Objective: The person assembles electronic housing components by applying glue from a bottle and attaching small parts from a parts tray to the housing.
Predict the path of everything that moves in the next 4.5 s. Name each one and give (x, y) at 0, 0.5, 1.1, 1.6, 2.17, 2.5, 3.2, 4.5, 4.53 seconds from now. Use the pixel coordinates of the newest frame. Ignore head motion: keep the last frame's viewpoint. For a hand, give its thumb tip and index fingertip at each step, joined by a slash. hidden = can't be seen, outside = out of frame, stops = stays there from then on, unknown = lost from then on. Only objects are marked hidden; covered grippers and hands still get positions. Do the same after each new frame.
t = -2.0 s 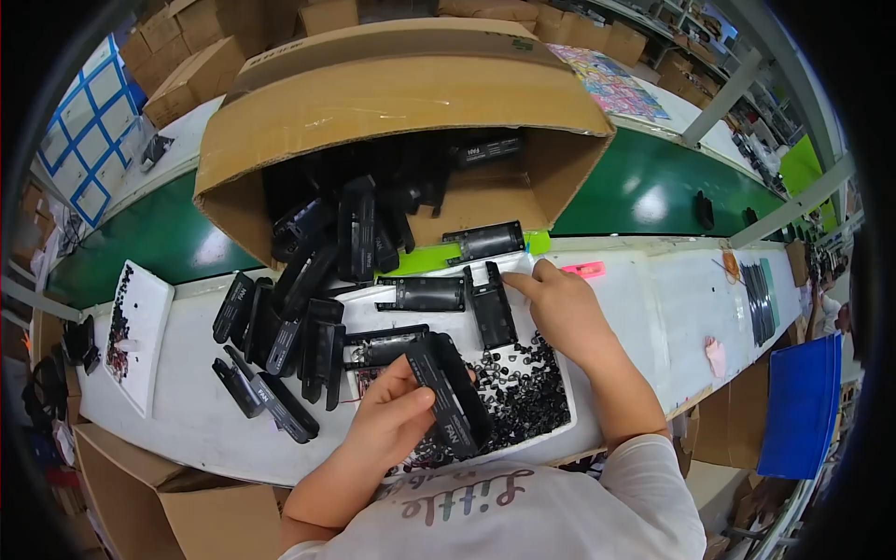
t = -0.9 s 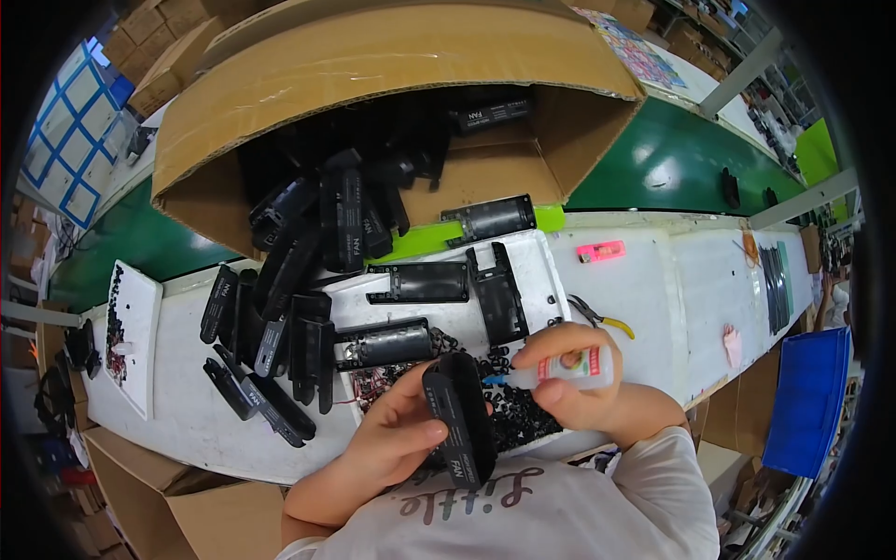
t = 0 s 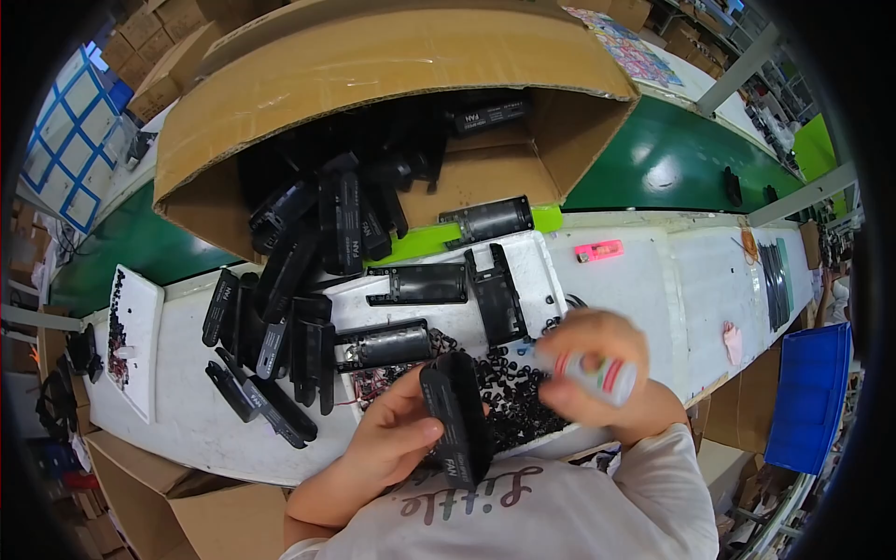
black plastic housing shell: (456, 416) (383, 404) (354, 420) (369, 422) (367, 425) (368, 427) (336, 426) (397, 443) (397, 443)
black plastic housing shell: (497, 297) (497, 297) (497, 297) (497, 297) (497, 297) (497, 297) (466, 278) (388, 300) (388, 300)
glue bottle with blue nozzle: (588, 371) (561, 314) (538, 271) stops
left hand: (442, 427)/(448, 350) (291, 394)/(379, 336) (277, 466)/(350, 371) (296, 473)/(361, 377) (303, 479)/(354, 379) (317, 494)/(361, 381) (321, 459)/(339, 392) (411, 479)/(427, 405) (413, 480)/(429, 406)
right hand: (526, 378)/(542, 339) (564, 281)/(556, 262) outside outside outside outside (465, 348)/(468, 337) (450, 408)/(433, 396) (451, 408)/(436, 396)

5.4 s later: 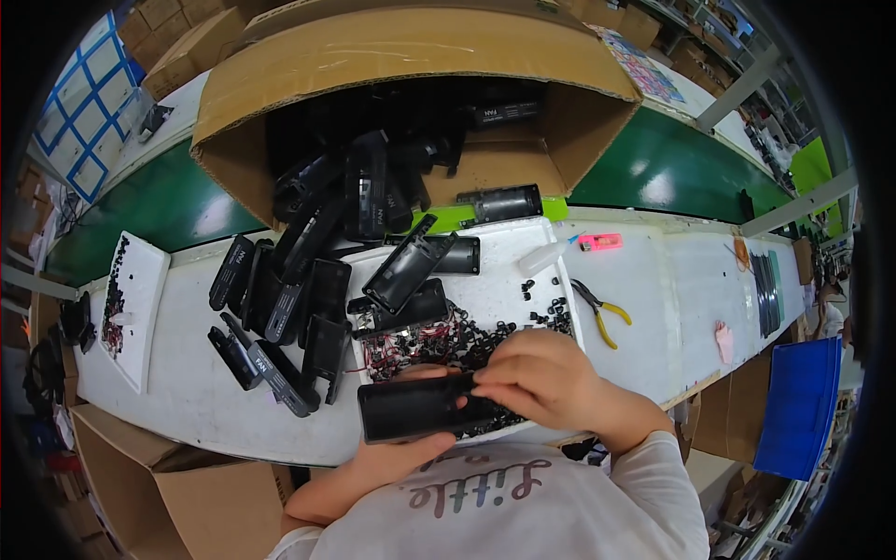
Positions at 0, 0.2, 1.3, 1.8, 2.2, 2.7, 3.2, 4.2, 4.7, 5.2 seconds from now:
black plastic housing shell: (423, 407) (425, 419) (413, 395) (421, 395) (425, 396) (420, 398) (378, 382) (390, 373) (413, 376) (444, 379)
glue bottle with blue nozzle: (543, 258) (543, 258) (557, 304) (564, 334) (556, 399) (588, 380) (530, 255) stops
left hand: (452, 440)/(440, 370) (465, 446)/(449, 377) (434, 427)/(438, 370) (445, 429)/(447, 363) (447, 429)/(448, 366) (445, 428)/(439, 359) (313, 428)/(357, 327) (344, 376)/(367, 337) (375, 375)/(394, 337) (421, 379)/(429, 330)
right hand: (484, 391)/(485, 375) (473, 404)/(475, 393) (555, 273)/(549, 250) (535, 362)/(543, 321) (505, 421)/(513, 390) (532, 389)/(547, 356) (521, 306)/(510, 295) (454, 368)/(457, 350) (474, 362)/(471, 355) (470, 351)/(472, 348)

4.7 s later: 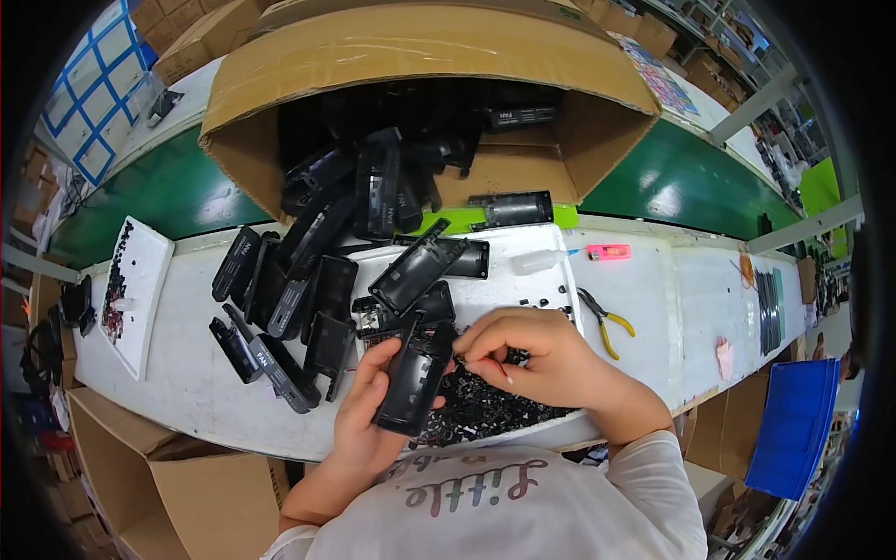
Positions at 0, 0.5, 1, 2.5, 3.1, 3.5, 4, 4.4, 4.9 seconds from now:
black plastic housing shell: (416, 378) (459, 383) (463, 383) (481, 405) (503, 410) (486, 402) (647, 274) (610, 212) (637, 212)
black plastic housing shell: (414, 270) (414, 270) (414, 270) (414, 270) (414, 270) (414, 270) (401, 246) (398, 266) (391, 262)
small connector with red wires: (469, 363) (464, 348) (465, 348) (459, 343) (467, 342) (473, 341) hidden hidden hidden
left hand: (378, 375)/(399, 337) (424, 381)/(434, 332) (429, 384)/(435, 330) (432, 381)/(437, 328) (453, 384)/(445, 328) (423, 357)/(440, 317) (437, 328)/(403, 265) (396, 298)/(361, 236) (374, 294)/(374, 274)
right hand: (479, 368)/(477, 360) (474, 356)/(477, 353) (477, 356)/(481, 357) (472, 354)/(476, 349) (487, 357)/(478, 353) (517, 371)/(517, 331) (625, 329)/(635, 312) (627, 250)/(624, 243) (656, 241)/(647, 234)

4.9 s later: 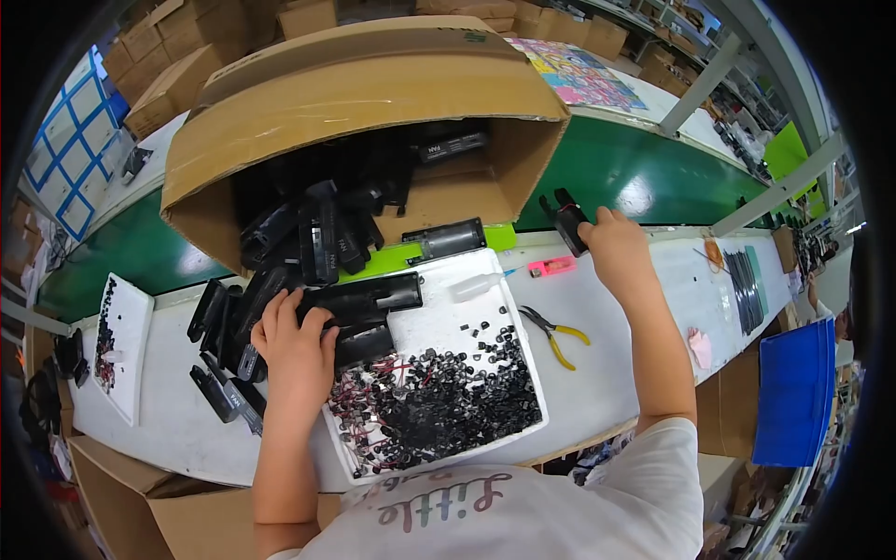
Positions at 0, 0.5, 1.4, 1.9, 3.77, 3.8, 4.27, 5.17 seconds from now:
black plastic housing shell: (567, 223) (559, 189) (570, 191) stops
black plastic housing shell: (340, 304) (347, 322) (412, 541) (395, 419) (384, 436) (385, 437) (375, 394) (377, 413)
glue bottle with blue nozzle: (477, 286) (477, 286) (477, 286) (477, 286) (477, 286) (477, 286) (471, 287) (485, 429)
left hand: (328, 334)/(325, 316) (339, 359)/(328, 350) outside/(460, 517) (403, 438)/(406, 381) (428, 462)/(392, 394) (430, 462)/(393, 396) (370, 402)/(381, 364) (383, 440)/(371, 373)
right hand: (603, 245)/(593, 240) (582, 203)/(575, 197) (471, 397)/(474, 388) (435, 368)/(432, 356) (435, 406)/(444, 394) (436, 406)/(446, 392) (479, 305)/(476, 287) (449, 457)/(455, 413)

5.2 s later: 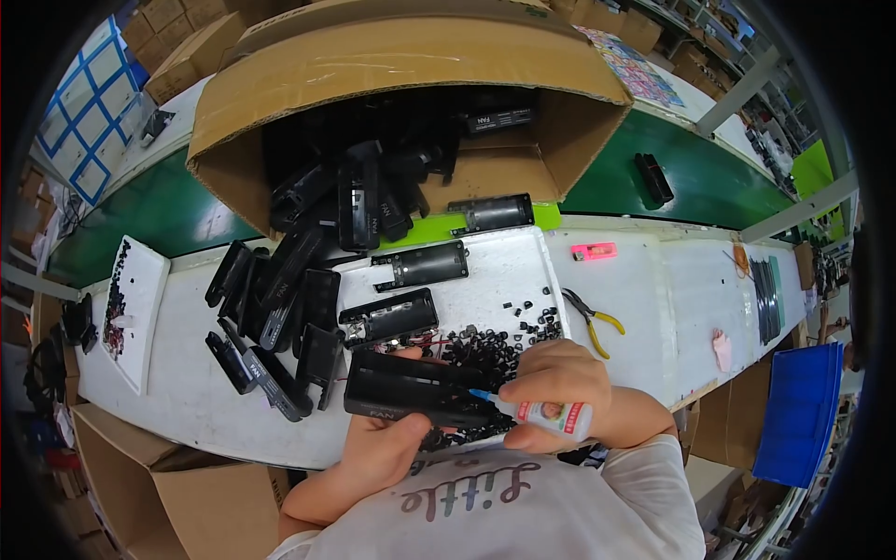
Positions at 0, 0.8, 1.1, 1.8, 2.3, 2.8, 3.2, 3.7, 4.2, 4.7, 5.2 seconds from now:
black plastic housing shell: (417, 391) (419, 391) (375, 377) (402, 380) (440, 398) (448, 403) (460, 397) (455, 390) (450, 392) (445, 393) (443, 395)
glue bottle with blue nozzle: (546, 413) (543, 416) (583, 296) (519, 250) (519, 250) (519, 250) (519, 250) (519, 250) (519, 249) (583, 274) (562, 309)
left hand: (421, 420)/(410, 347) (423, 423)/(419, 347) (404, 409)/(364, 341) (384, 401)/(385, 342) (449, 430)/(445, 349) (455, 433)/(445, 353) (479, 438)/(454, 372) (471, 430)/(443, 362) (442, 406)/(455, 363) (441, 414)/(448, 357) (439, 415)/(444, 356)
right hand: (493, 441)/(506, 395) (490, 446)/(503, 397) (565, 303)/(572, 275) (522, 310)/(522, 305) (477, 362)/(480, 354) (477, 359)/(477, 346) (467, 390)/(474, 378) (465, 367)/(473, 358) (527, 263)/(530, 243) (616, 267)/(582, 248) (560, 310)/(533, 308)

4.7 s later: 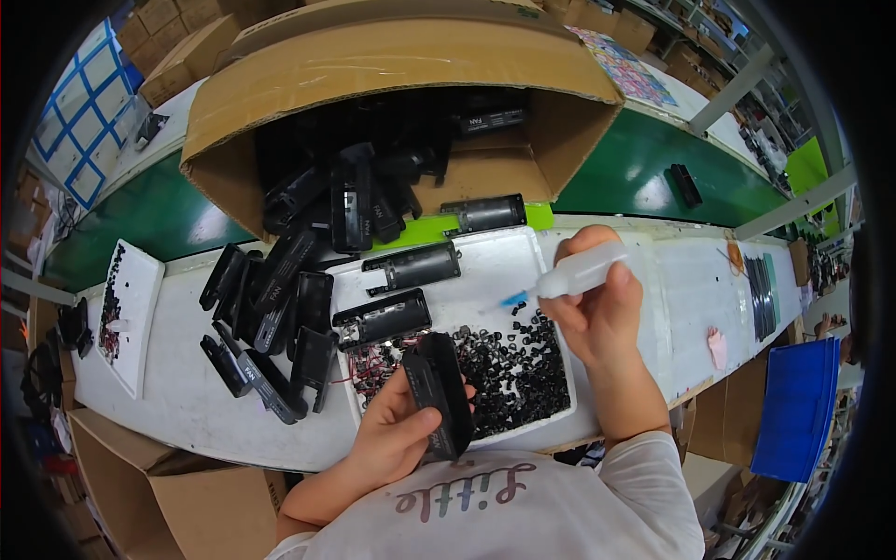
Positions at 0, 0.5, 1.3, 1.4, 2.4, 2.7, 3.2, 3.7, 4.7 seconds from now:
black plastic housing shell: (440, 395) (437, 396) (444, 403) (444, 403) (381, 384) (399, 386) (419, 393) (440, 403) (451, 405)
glue bottle with blue nozzle: (575, 273) (554, 308) (528, 380) (528, 381) (521, 262) stops
small connector with red wires: hidden hidden hidden hidden hidden hidden (470, 363) (457, 369) (448, 359)
left hand: (436, 415)/(441, 359) (434, 416)/(438, 358) (447, 432)/(443, 363) (447, 431)/(443, 362) (374, 395)/(374, 348) (394, 397)/(399, 351) (398, 396)/(427, 364) (417, 398)/(452, 374) (428, 389)/(465, 378)
right hand: (609, 266)/(575, 247) (553, 309)/(526, 309) (493, 401)/(487, 369) (491, 402)/(486, 370) (516, 280)/(544, 260) (476, 348)/(469, 338) (482, 365)/(476, 359) (464, 371)/(459, 363) (461, 379)/(453, 349)

